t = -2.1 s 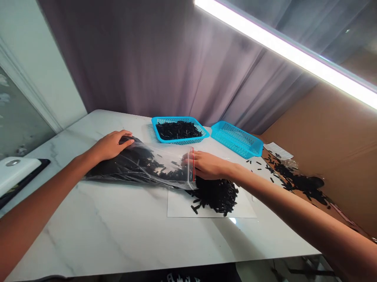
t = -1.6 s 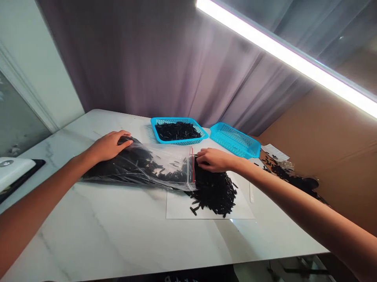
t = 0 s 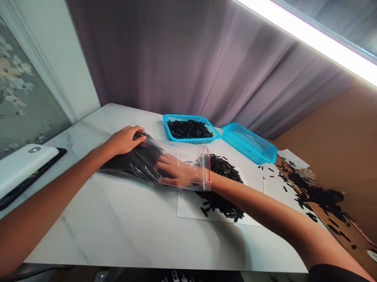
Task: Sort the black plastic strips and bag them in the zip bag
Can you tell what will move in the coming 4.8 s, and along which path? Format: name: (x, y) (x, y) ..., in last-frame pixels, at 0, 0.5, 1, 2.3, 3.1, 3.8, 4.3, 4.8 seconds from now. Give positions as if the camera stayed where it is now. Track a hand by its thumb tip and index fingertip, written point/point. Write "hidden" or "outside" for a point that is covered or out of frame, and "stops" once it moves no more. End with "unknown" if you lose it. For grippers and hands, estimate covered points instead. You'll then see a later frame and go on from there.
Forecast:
left hand: (145, 137)/(144, 132) (146, 137)/(145, 132) (146, 137)/(146, 133) (147, 136)/(145, 132) (147, 137)/(146, 133) (143, 132)/(139, 130) (144, 141)/(138, 141) (144, 188)/(170, 145)
right hand: (158, 182)/(157, 173) (180, 194)/(176, 190) (162, 190)/(153, 174) (213, 182)/(213, 184) (192, 188)/(182, 181) (214, 184)/(205, 181) (184, 178)/(178, 169) (160, 178)/(152, 170)

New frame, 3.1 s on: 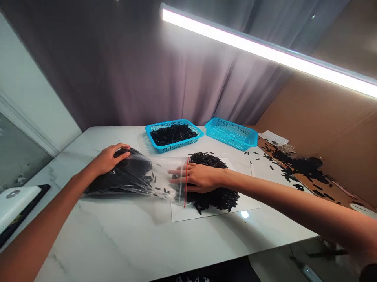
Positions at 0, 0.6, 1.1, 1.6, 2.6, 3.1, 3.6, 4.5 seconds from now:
clear zip bag of black strips: (135, 175) (134, 175) (133, 177) (139, 175) (137, 178) (137, 176) (138, 167) (153, 162)
left hand: (131, 152)/(131, 149) (126, 149)/(124, 148) (128, 157)/(124, 158) (138, 204)/(155, 155) (154, 185)/(157, 176) (149, 171)/(150, 170) (158, 156)/(160, 151) (169, 152)/(163, 151)
right hand: (183, 191)/(173, 186) (200, 181)/(194, 181) (175, 183)/(167, 176) (151, 189)/(143, 183) (180, 181)/(180, 182) (195, 177)/(191, 175) (162, 179)/(156, 171) (193, 175)/(194, 171)

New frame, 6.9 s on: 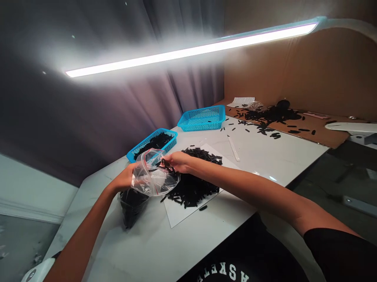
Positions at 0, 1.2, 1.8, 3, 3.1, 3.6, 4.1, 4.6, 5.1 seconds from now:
left hand: (149, 180)/(146, 173) (140, 176)/(140, 170) (143, 175)/(143, 169) (149, 187)/(152, 172) (149, 186)/(151, 172) (148, 183)/(149, 171) (147, 182)/(147, 171) (148, 182)/(148, 172) (145, 182)/(146, 171)
right hand: (157, 158)/(157, 159) (168, 176)/(170, 170) (171, 175)/(171, 162) (153, 176)/(145, 175) (157, 176)/(151, 177) (186, 170)/(184, 171) (178, 175)/(180, 177) (179, 182)/(180, 186) (186, 167)/(189, 172)

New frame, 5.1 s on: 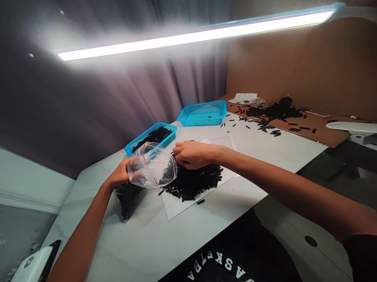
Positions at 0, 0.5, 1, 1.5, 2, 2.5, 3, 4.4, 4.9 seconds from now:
clear zip bag of black strips: (141, 177) (122, 171) (126, 172) (82, 175) (123, 180) (97, 150) (115, 158) (92, 161) (93, 163)
left hand: (143, 175)/(144, 164) (119, 154)/(122, 151) (99, 158)/(112, 147) outside (113, 176)/(120, 172) (87, 165)/(92, 160) (112, 177)/(116, 171) (109, 167)/(107, 165) (100, 170)/(99, 169)
right hand: (185, 162)/(188, 166) (181, 154)/(173, 147) (128, 149)/(132, 148) (68, 134)/(73, 131) (113, 182)/(120, 169) (94, 149)/(101, 147) (124, 175)/(119, 154) (190, 152)/(189, 147) (192, 152)/(191, 148)

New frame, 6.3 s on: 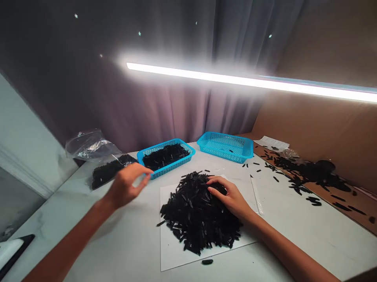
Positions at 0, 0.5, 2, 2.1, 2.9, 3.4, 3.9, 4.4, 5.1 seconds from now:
long white wrapped tool: (256, 194) (256, 194) hidden (294, 240) (256, 187) (245, 164) (238, 207) (230, 210) (240, 209)
black plastic strip: hidden hidden hidden hidden hidden (190, 179) (191, 184) (191, 185) (192, 188)
left hand: (149, 179)/(152, 176) (174, 216)/(176, 213) (172, 205)/(177, 200) (172, 206)/(177, 196) (165, 190)/(165, 187) (189, 178)/(184, 176) (187, 181)/(182, 180) (188, 185)/(183, 184) (190, 187)/(179, 183)
right hand: (209, 187)/(207, 185) (216, 181)/(215, 182) (267, 194)/(262, 186) (269, 197)/(261, 188) (256, 170)/(257, 170) (208, 163)/(207, 175) (197, 188)/(198, 188) (195, 191)/(197, 191) (201, 187)/(204, 191)

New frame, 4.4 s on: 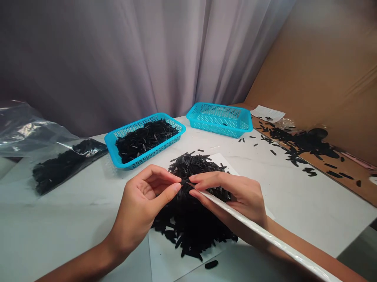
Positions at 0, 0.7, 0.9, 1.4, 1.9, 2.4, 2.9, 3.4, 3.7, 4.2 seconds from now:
long white wrapped tool: (265, 235) (291, 240) (285, 219) (284, 250) (282, 184) (256, 200) (253, 220) (253, 215) (250, 222) (255, 219)
black plastic strip: (186, 184) (187, 187) (187, 186) (190, 194) hidden hidden hidden hidden hidden hidden
black plastic strip: hidden hidden hidden hidden hidden hidden (180, 190) (180, 195) (179, 197) (186, 184)
left hand: (181, 184)/(174, 181) (184, 185)/(167, 182) (178, 191)/(170, 190) (185, 197)/(177, 191) (156, 163)/(155, 157) (180, 187)/(182, 185) (186, 191)/(186, 186) (188, 195)/(185, 192) (185, 195)/(180, 193) (184, 189)/(186, 182)
right hand: (193, 193)/(196, 194) (203, 186)/(209, 194) (195, 192)/(202, 196) (200, 200)/(209, 214) (217, 154)/(223, 158) (203, 169)/(198, 171) (187, 189)/(184, 188) (187, 190)/(184, 194) (184, 197)/(185, 198) (192, 184)/(193, 185)

